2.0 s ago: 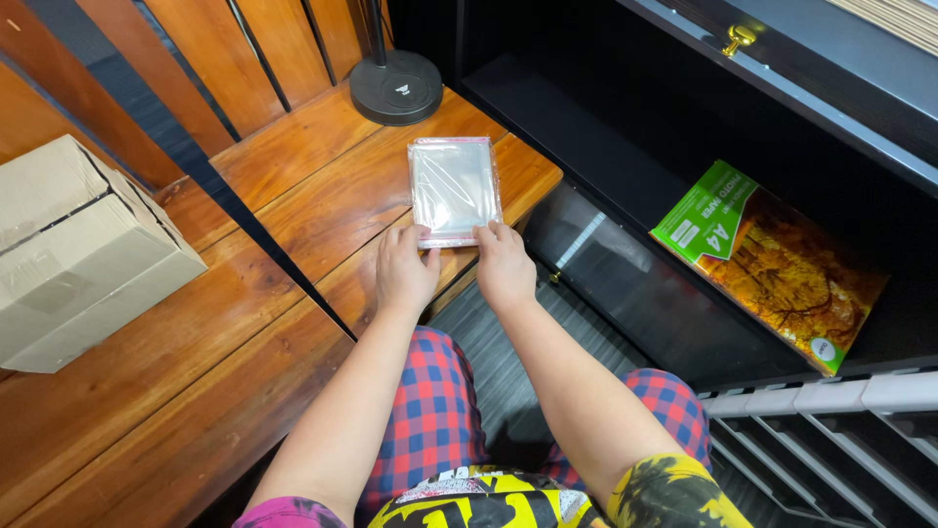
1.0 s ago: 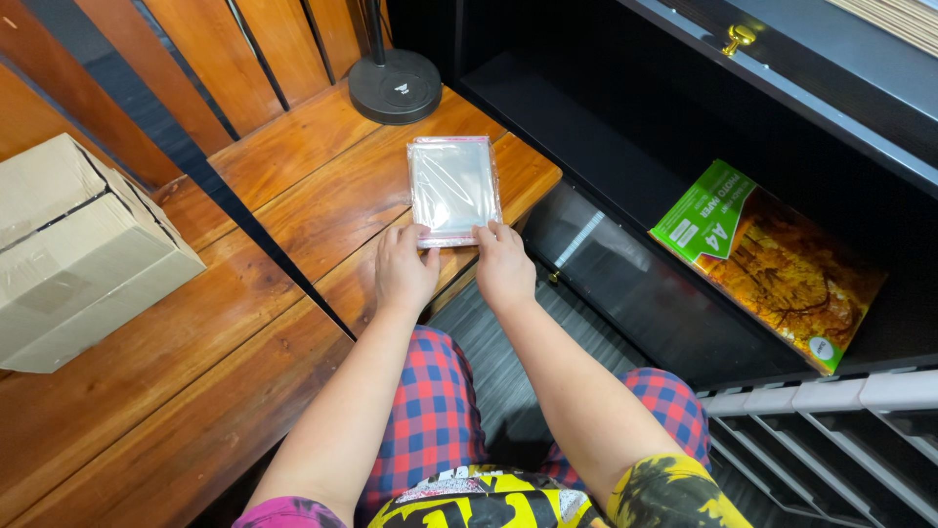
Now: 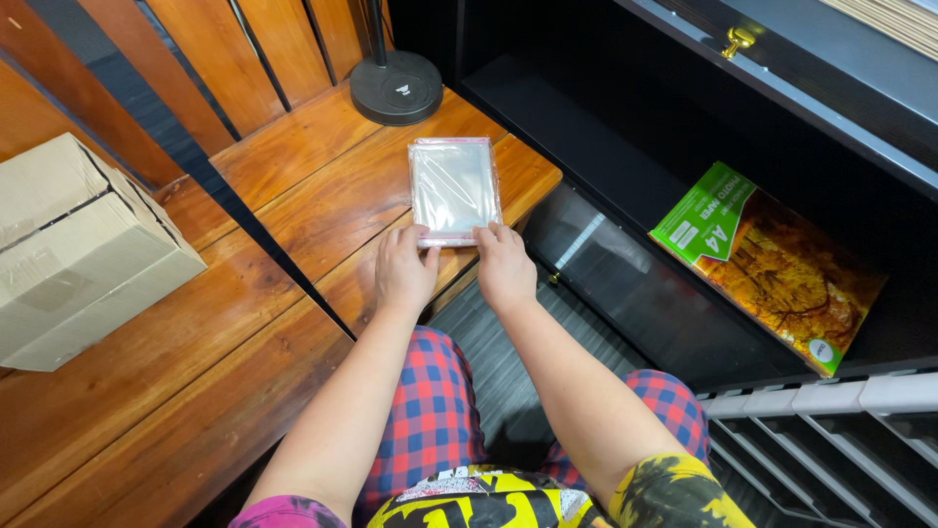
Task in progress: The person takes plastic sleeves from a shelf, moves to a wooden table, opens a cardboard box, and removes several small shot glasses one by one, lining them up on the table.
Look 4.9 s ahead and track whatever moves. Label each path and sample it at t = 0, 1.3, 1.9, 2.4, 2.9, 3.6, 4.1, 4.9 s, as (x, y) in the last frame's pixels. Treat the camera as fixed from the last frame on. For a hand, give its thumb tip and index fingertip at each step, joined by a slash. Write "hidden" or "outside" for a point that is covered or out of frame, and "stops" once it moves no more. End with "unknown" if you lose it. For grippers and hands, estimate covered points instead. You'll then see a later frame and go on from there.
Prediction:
pack of clear plastic sleeves: (453, 191) (455, 194) (455, 197) (470, 154) outside outside outside outside
left hand: (436, 251)/(425, 233) (432, 237)/(414, 222) (438, 243)/(416, 223) (461, 220)/(433, 181) (745, 144)/(730, 50) outside outside outside
right hand: (480, 245)/(478, 235) (481, 236)/(502, 227) (488, 240)/(494, 223) (521, 206)/(526, 180) (876, 143)/(924, 78) outside outside outside

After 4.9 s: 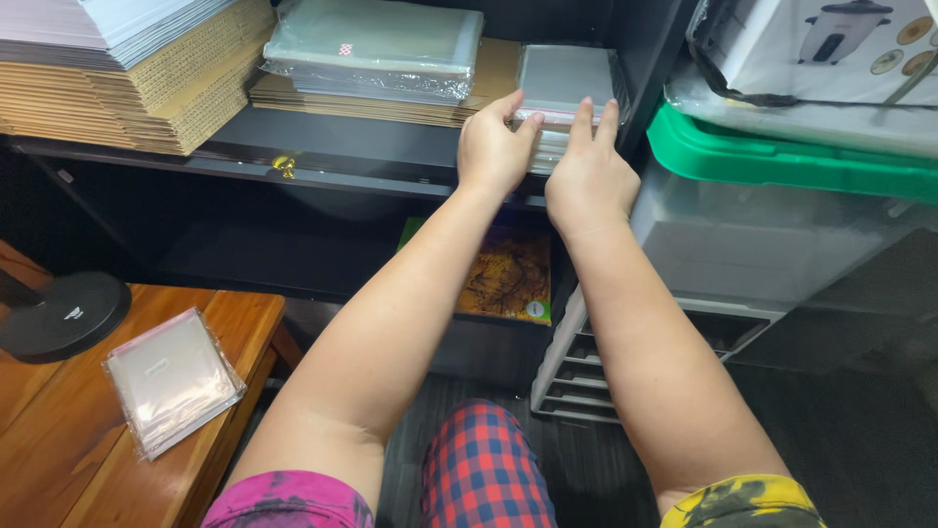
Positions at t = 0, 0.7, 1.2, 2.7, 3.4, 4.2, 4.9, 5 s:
pack of clear plastic sleeves with small label: (171, 380) (171, 380) (171, 380) (154, 389) (160, 386) (159, 388) (147, 393) (148, 395)
left hand: (538, 115)/(520, 94) (488, 159)/(481, 135) (310, 310)/(317, 294) (171, 454)/(147, 434) (178, 452)/(150, 436) (161, 454)/(142, 441) (105, 468)/(124, 448) (105, 459)/(124, 451)
right hand: (572, 168)/(590, 102) (514, 179)/(524, 120) (317, 313)/(293, 284) (202, 423)/(201, 393) (208, 421)/(207, 393) (208, 411)/(206, 396) (206, 411)/(199, 399) (211, 412)/(199, 407)

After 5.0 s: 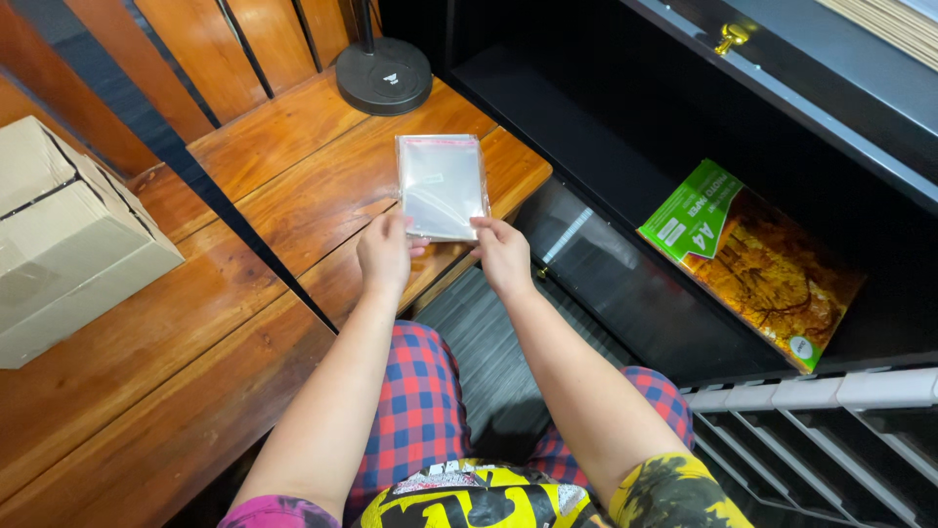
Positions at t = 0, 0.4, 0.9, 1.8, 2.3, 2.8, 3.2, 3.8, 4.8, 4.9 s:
pack of clear plastic sleeves with small label: (441, 186) (443, 189) (444, 191) (442, 189) (509, 124) outside outside outside outside outside
left hand: (402, 219)/(411, 220) (415, 229)/(395, 217) (420, 235)/(404, 219) (418, 234)/(406, 215) (481, 206)/(453, 166) outside outside outside outside outside
right hand: (482, 233)/(471, 221) (477, 224)/(495, 221) (483, 230)/(493, 219) (485, 230)/(490, 215) (570, 198)/(577, 166) outside outside outside outside outside

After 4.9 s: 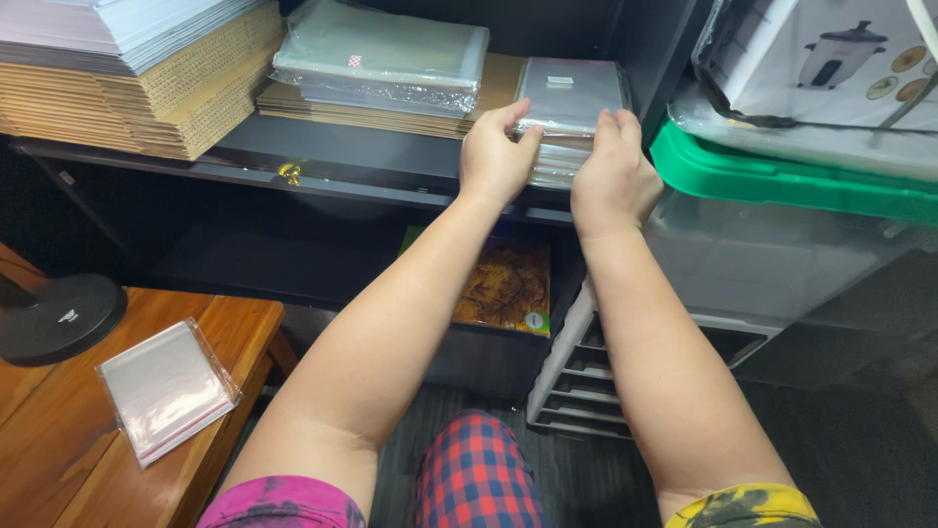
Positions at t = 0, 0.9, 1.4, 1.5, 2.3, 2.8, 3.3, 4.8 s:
left hand: (540, 131)/(529, 103) (479, 178)/(468, 142) (288, 342)/(278, 313) (243, 370)/(241, 350) (161, 453)/(152, 440) (165, 457)/(154, 444) (159, 458)/(148, 447) (116, 453)/(94, 450)
right hand: (605, 141)/(601, 113) (481, 204)/(481, 162) (294, 347)/(281, 327) (271, 370)/(262, 351) (231, 413)/(229, 392) (215, 400)/(230, 386) (200, 404)/(216, 388) (193, 411)/(205, 398)

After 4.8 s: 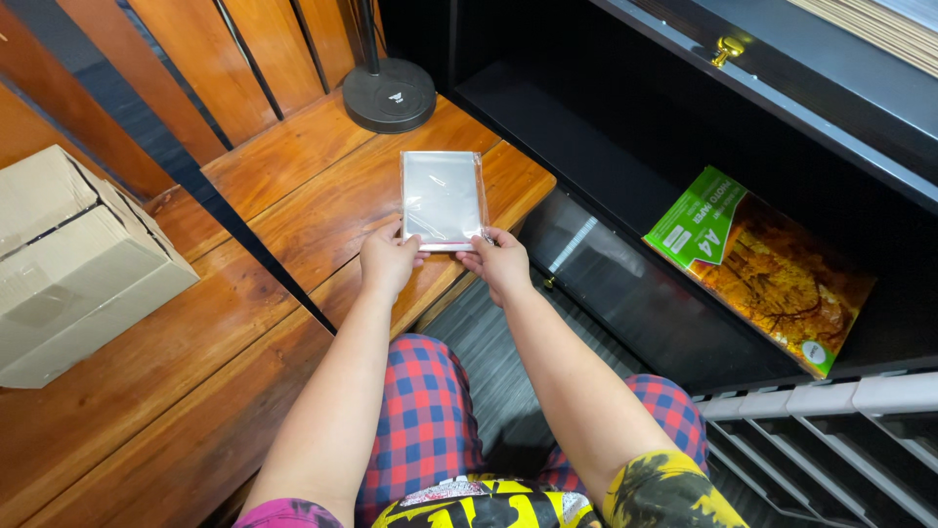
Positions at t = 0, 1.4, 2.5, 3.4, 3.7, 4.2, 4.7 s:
pack of clear plastic sleeves: (443, 199) (449, 194) outside outside outside outside outside
left hand: (417, 235)/(397, 221) (429, 253)/(406, 225) outside outside outside outside outside
right hand: (476, 235)/(481, 229) (495, 243)/(496, 226) outside outside outside outside outside

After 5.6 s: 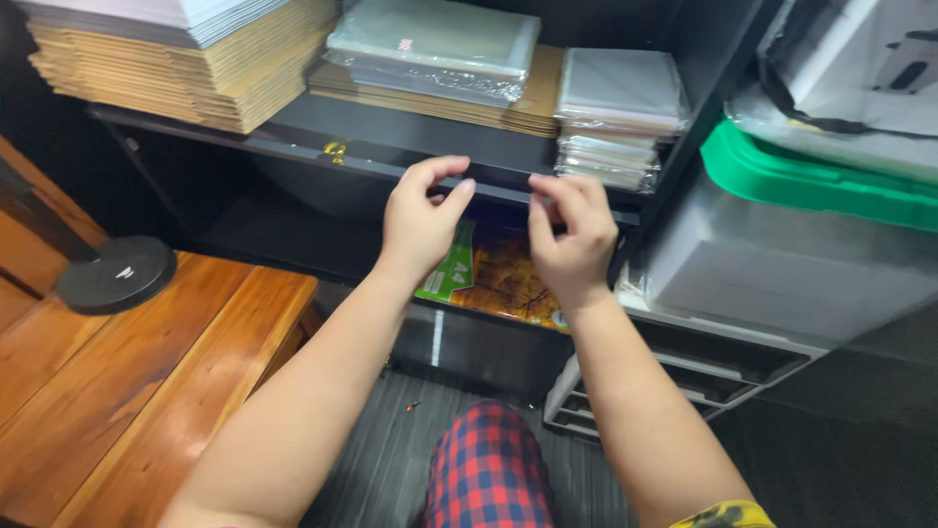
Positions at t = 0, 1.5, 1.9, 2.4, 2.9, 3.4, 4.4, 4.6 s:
left hand: (473, 185)/(467, 162) (263, 469)/(260, 472) (273, 476)/(267, 487) (276, 502)/(250, 497) (266, 498)/(240, 505) outside outside outside
right hand: (538, 196)/(532, 178) (434, 400)/(446, 404) (433, 411)/(460, 402) (413, 435)/(445, 420) (361, 455)/(380, 447) (317, 483)/(341, 469) outside outside

